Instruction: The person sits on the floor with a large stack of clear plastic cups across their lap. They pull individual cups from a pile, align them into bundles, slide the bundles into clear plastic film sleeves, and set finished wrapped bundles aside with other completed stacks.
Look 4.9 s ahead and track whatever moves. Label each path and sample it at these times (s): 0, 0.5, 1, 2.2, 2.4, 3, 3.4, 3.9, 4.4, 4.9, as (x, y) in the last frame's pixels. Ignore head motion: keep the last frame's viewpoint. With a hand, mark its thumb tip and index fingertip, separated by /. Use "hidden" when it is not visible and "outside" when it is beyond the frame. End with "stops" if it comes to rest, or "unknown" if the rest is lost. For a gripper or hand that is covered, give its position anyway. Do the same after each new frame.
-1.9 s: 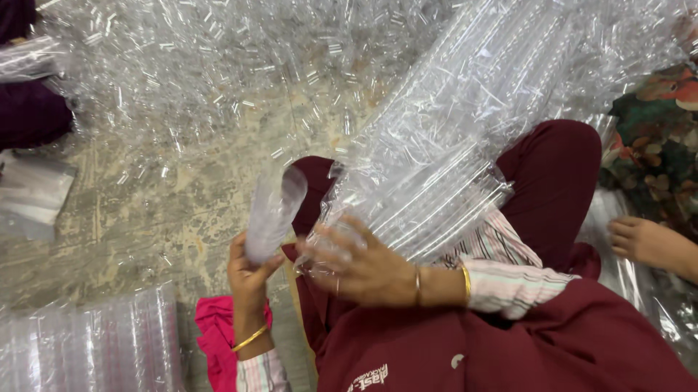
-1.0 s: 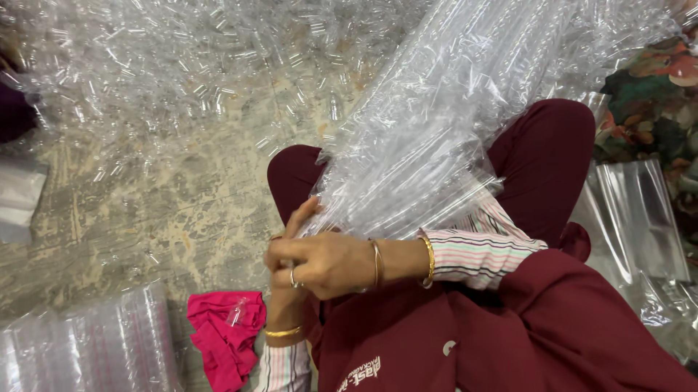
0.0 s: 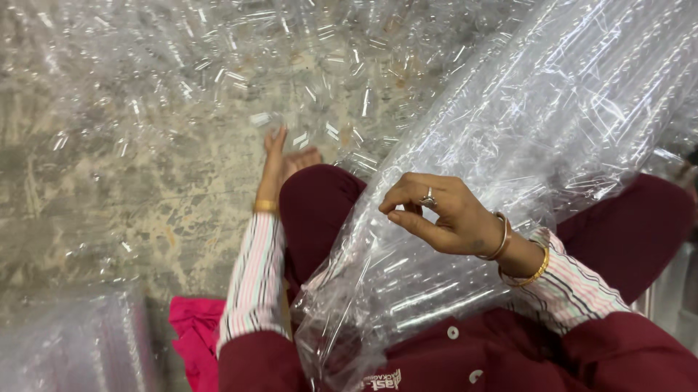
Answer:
stack of clear plastic cups: hidden (347, 67) (489, 100) (486, 104) (484, 104) (481, 101) (468, 112) (464, 120) (521, 95) (513, 101)
left hand: (285, 130)/(284, 132) (355, 81)/(344, 47) (416, 80)/(412, 23) (371, 102)/(374, 70) (385, 65)/(361, 25) (412, 83)/(393, 16) (373, 78)/(363, 29) (368, 57)/(367, 20) (369, 80)/(370, 70) (398, 57)/(396, 14)
right hand: (392, 217)/(387, 210) (429, 159)/(426, 143) (453, 119)/(474, 79) (479, 129)/(505, 89) (466, 126)/(487, 86) (495, 94)/(471, 76) (451, 132)/(454, 92) (449, 135)/(446, 91) (565, 85)/(507, 61) (555, 77)/(499, 69)

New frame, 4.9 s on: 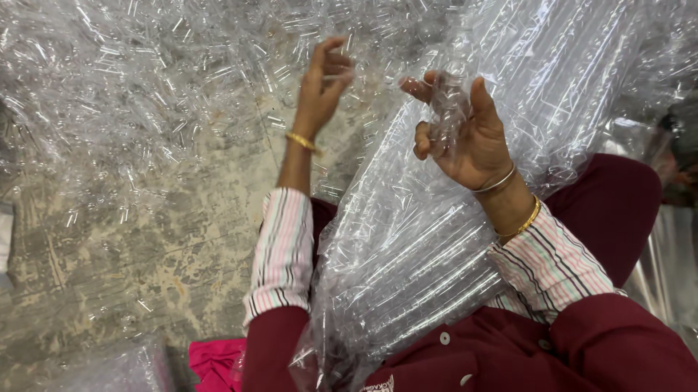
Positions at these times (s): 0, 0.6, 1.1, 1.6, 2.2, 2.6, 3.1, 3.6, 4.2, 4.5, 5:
stack of clear plastic cups: (449, 109) (446, 112) (434, 114) (450, 114) (451, 115) (451, 114) (440, 115) (434, 112) (437, 113) (432, 119) (435, 125)
short stack of clear plastic cups: hidden hidden (371, 87) (398, 79) (396, 84) (392, 85) (385, 89) (370, 96) (372, 96) (361, 91) (344, 97)
left hand: (349, 82)/(338, 45) (324, 116)/(309, 108) (383, 102)/(375, 59) (365, 117)/(361, 80) (351, 94)/(341, 65) (330, 106)/(330, 82) (309, 104)/(316, 72) (273, 61)/(269, 39) (284, 70)/(297, 45) (319, 72)/(320, 43) (303, 94)/(334, 61)
right hand: (483, 79)/(429, 82) (482, 77)/(428, 81) (464, 81)/(414, 84) (486, 78)/(433, 81) (490, 79)/(436, 84) (487, 79)/(434, 85) (461, 89)/(422, 88) (455, 87)/(410, 93) (465, 81)/(424, 87) (459, 84)/(416, 92) (462, 90)/(408, 105)

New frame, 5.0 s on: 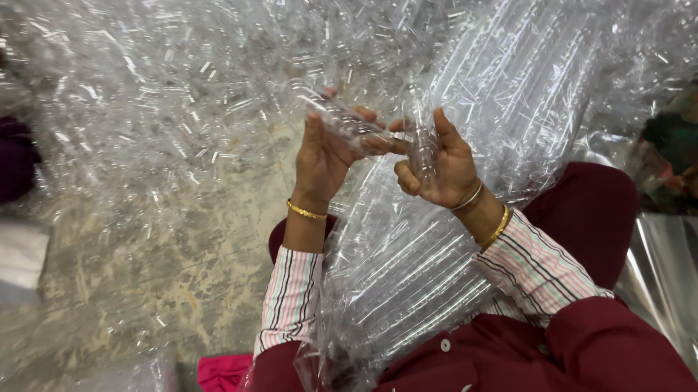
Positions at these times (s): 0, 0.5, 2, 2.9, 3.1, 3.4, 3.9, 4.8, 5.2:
clear plastic sleeve of cup stacks: (406, 283) (406, 283) (412, 289) (398, 271) (382, 283) (358, 304) outside outside outside
stack of clear plastic cups: (421, 139) (406, 197) (226, 333) (299, 326) hidden hidden hidden hidden hidden
short stack of clear plastic cups: (340, 118) (224, 182) hidden hidden hidden hidden hidden hidden hidden
left hand: (305, 116)/(332, 89) (184, 204)/(204, 153) (267, 357)/(245, 333) (304, 295)/(295, 284) (266, 306)/(257, 298) (185, 332)/(178, 321) outside unknown
right hand: (443, 109)/(395, 122) (420, 166)/(379, 196) (320, 359)/(299, 365) outside outside outside outside (556, 354)/(600, 386) outside

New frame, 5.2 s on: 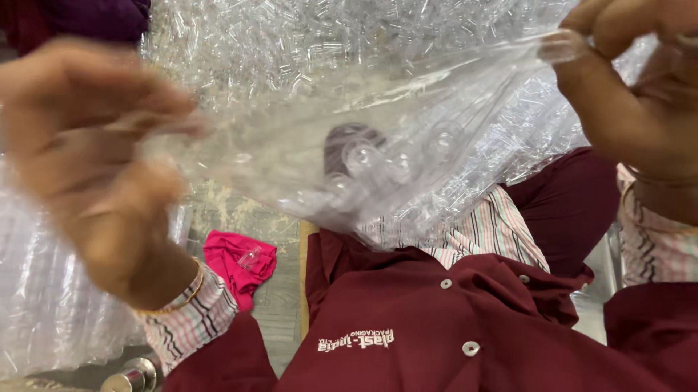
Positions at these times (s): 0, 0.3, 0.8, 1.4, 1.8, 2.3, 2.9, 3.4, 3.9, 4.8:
clear plastic sleeve of cup stacks: (376, 152) (399, 159) (409, 171) (410, 256) (427, 206) outside outside outside (56, 257) hidden
clear plastic sleeve of cup stacks: hidden hidden hidden (498, 112) (498, 112) (498, 112) (498, 112) (498, 112) (498, 112) (485, 125)
left hand: (173, 138)/(177, 124) (308, 164)/(322, 157) (253, 172)/(268, 178) (336, 219)/(322, 233) (367, 238)/(349, 197) outside outside outside (129, 220)/(128, 239) (247, 189)/(237, 189)
right hand: (549, 56)/(580, 55) (550, 64)/(568, 62) (527, 115)/(515, 128) (475, 211)/(477, 232) (480, 184)/(464, 183) (483, 169)/(485, 183) (521, 156)/(524, 174) (519, 156)/(520, 174) (477, 129)/(443, 100) unknown

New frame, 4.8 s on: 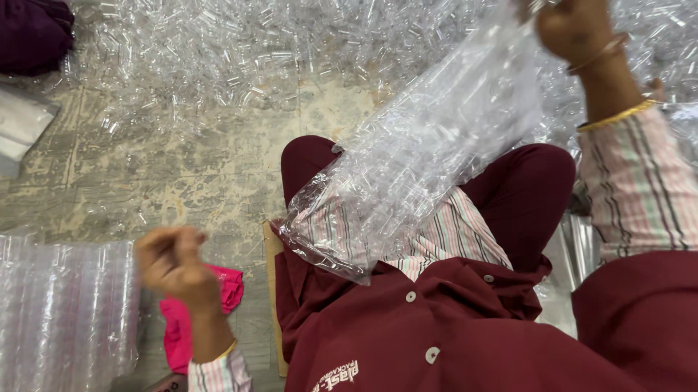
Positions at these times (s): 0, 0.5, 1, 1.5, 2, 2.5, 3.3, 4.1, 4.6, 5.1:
clear plastic sleeve of cup stacks: (428, 151) (400, 196) (298, 201) (359, 263) (369, 230) (290, 158) outside outside outside hidden
left hand: (191, 224)/(178, 226) (314, 146)/(304, 108) (200, 144)/(179, 147) (241, 246)/(239, 263) (268, 248)/(267, 220) (256, 205)/(227, 193) outside outside outside outside

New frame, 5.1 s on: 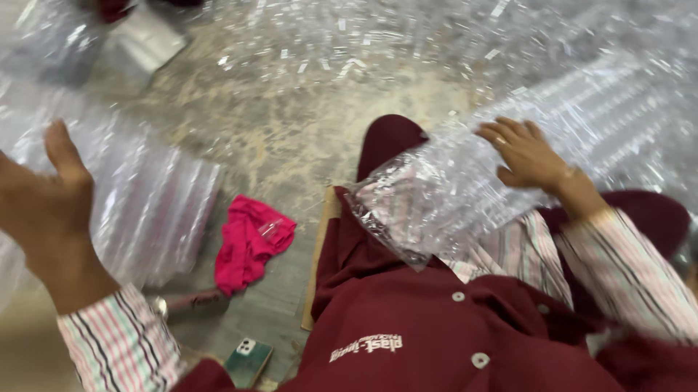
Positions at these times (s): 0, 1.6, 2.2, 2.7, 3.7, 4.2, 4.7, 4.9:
clear plastic sleeve of cup stacks: (540, 147) hidden (468, 165) (449, 213) (438, 218) (222, 58) outside outside
left hand: (65, 155)/(4, 131) (438, 219)/(420, 115) (331, 170)/(334, 163) (286, 206)/(295, 215) (382, 253)/(369, 208) (216, 114)/(132, 89) outside outside

